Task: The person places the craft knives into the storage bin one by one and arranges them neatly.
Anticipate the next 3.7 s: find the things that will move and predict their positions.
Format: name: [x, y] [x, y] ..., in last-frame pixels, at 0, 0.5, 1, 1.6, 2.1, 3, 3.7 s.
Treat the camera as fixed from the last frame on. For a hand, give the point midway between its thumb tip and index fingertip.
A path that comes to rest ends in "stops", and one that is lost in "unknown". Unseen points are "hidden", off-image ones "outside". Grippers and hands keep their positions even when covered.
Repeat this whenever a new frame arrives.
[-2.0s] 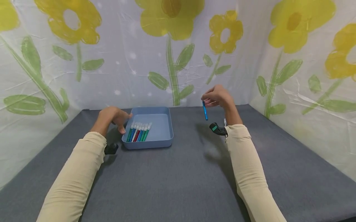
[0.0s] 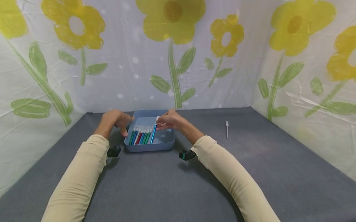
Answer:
right hand: [153, 121] [152, 126] [152, 129] [152, 128] [149, 119] [166, 107] [193, 102]

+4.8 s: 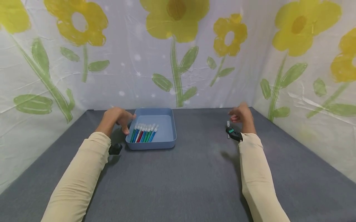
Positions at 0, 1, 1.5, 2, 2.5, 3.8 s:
silver craft knife with clear cap: [228, 129] [226, 129] [228, 130] [231, 118] [232, 118] [207, 111]
right hand: [227, 113] [223, 123] [222, 122] [224, 112] [226, 110] [199, 103]

